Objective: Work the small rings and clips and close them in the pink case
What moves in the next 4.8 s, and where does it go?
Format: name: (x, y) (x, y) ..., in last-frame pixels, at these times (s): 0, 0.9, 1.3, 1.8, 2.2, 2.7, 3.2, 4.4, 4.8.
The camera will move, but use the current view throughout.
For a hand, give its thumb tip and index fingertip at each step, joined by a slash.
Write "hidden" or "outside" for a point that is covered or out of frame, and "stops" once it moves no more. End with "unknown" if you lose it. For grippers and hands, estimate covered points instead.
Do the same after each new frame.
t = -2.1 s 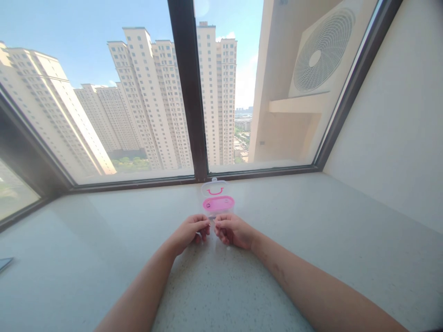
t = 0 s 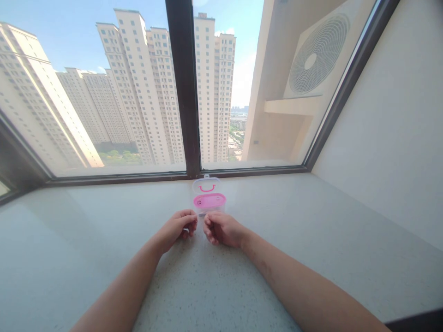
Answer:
left hand: (198, 216)/(196, 223) (201, 219)/(200, 224) (201, 219)/(201, 223) (200, 221)/(202, 221) (200, 219)/(202, 220) (200, 221)/(202, 221) (201, 221)/(202, 222) (199, 218)/(203, 217) (200, 217)/(202, 215)
right hand: (208, 217)/(210, 225) (208, 215)/(208, 224) (208, 214)/(208, 223) (208, 215)/(208, 224) (206, 216)/(207, 223) (207, 214)/(209, 224) (209, 212)/(211, 221) (211, 207)/(212, 217) (210, 207)/(211, 217)

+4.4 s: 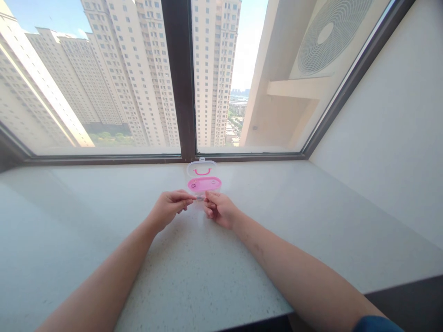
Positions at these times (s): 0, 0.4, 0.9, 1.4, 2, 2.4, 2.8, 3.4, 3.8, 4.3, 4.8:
right hand: (206, 191)/(207, 200) (204, 191)/(206, 201) (204, 191)/(206, 201) (204, 192)/(206, 202) (205, 193)/(206, 202) (203, 195)/(202, 202) (202, 198)/(201, 203) (202, 198)/(202, 201) (201, 204)/(200, 198) (200, 204)/(199, 201) (203, 205)/(197, 203)

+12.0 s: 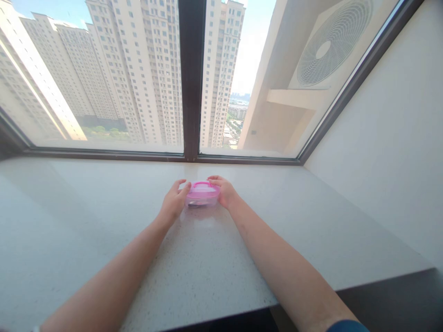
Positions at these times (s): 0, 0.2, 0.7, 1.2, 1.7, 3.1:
right hand: (210, 182)/(210, 179) (207, 182)/(201, 179) (193, 177)/(197, 185) (189, 178)/(195, 185) (195, 182)/(198, 183) (198, 204)/(192, 181)

